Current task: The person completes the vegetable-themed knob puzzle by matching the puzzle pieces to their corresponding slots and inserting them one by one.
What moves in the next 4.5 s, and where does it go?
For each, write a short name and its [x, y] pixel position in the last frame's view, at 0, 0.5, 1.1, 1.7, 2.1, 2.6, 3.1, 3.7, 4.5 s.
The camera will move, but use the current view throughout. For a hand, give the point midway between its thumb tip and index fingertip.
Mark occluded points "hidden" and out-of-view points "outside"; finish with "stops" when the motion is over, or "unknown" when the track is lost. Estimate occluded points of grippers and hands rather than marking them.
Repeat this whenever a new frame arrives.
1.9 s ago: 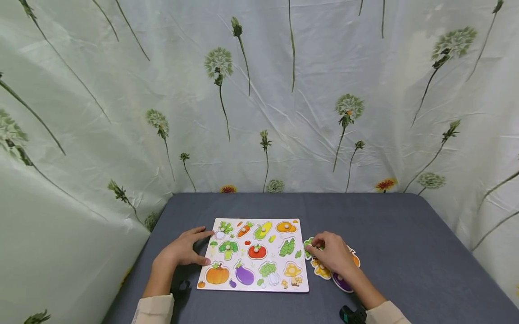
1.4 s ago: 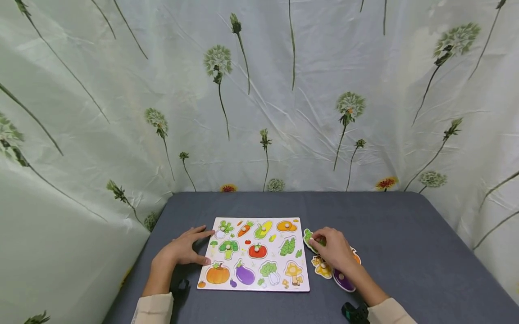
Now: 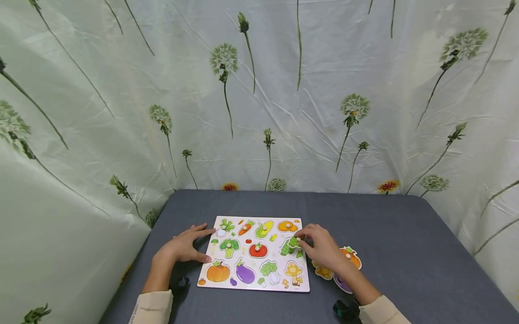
right hand: [294, 242] [286, 247] [284, 248] [285, 248] [285, 248] [284, 248] [291, 248] [317, 245] [344, 254]

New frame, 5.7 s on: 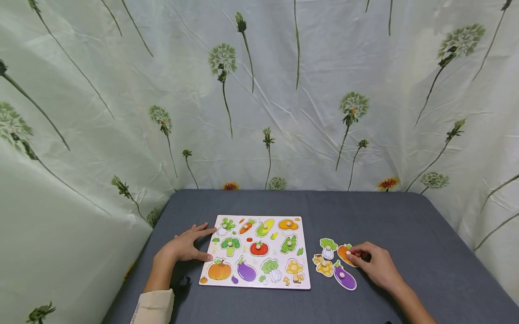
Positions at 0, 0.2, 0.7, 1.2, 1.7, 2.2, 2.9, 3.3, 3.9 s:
orange pumpkin puzzle piece: [348, 255] [348, 254] [345, 247] [322, 239] [301, 240] [279, 248] [262, 251] [256, 253] [242, 257]
right hand: [347, 257] [348, 256] [344, 249] [320, 242] [298, 242] [276, 251] [258, 254] [252, 255] [239, 260]

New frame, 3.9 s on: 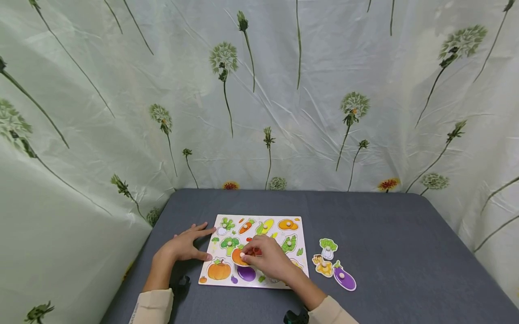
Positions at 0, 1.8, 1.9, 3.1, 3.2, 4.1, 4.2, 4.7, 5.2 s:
orange pumpkin puzzle piece: [242, 257] [218, 272] stops
right hand: [238, 260] [214, 274] [214, 273] [225, 264] [229, 262] [276, 251] [285, 252] [312, 258] [331, 264]

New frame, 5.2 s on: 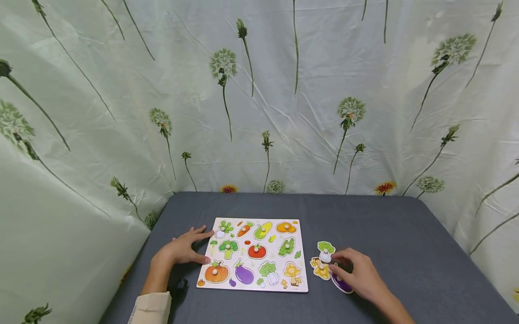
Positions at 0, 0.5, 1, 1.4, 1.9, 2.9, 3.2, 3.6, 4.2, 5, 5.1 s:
purple eggplant puzzle piece: [341, 282] [341, 279] [341, 279] [340, 276] [335, 269] [309, 262] [300, 261] [291, 259] [282, 259] [267, 261] [265, 261]
right hand: [329, 266] [333, 278] [337, 284] [337, 280] [331, 271] [305, 267] [296, 265] [288, 263] [277, 263] [263, 265] [261, 265]

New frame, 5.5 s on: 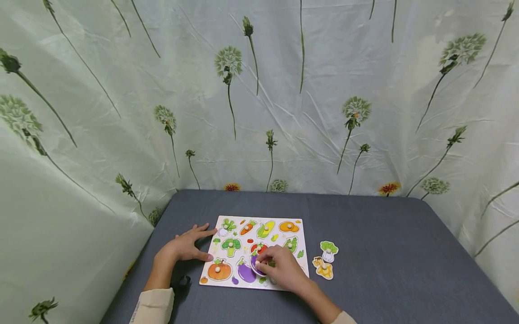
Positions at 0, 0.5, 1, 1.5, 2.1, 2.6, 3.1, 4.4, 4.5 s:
purple eggplant puzzle piece: [258, 265] [250, 267] [244, 270] stops
right hand: [253, 267] [244, 271] [238, 273] [239, 274] [238, 274] [239, 275] [240, 276] [276, 259] [280, 258]

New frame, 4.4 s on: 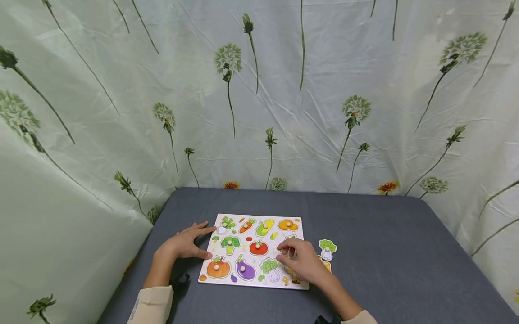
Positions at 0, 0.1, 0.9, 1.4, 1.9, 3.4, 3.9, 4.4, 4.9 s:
green and white cabbage puzzle piece: [327, 249] [327, 249] [327, 249] [327, 249] [326, 250] [322, 248] [314, 250] [306, 252] [296, 255]
right hand: [275, 257] [279, 257] [312, 247] [324, 250] [326, 253] [322, 252] [314, 254] [304, 257] [295, 259]

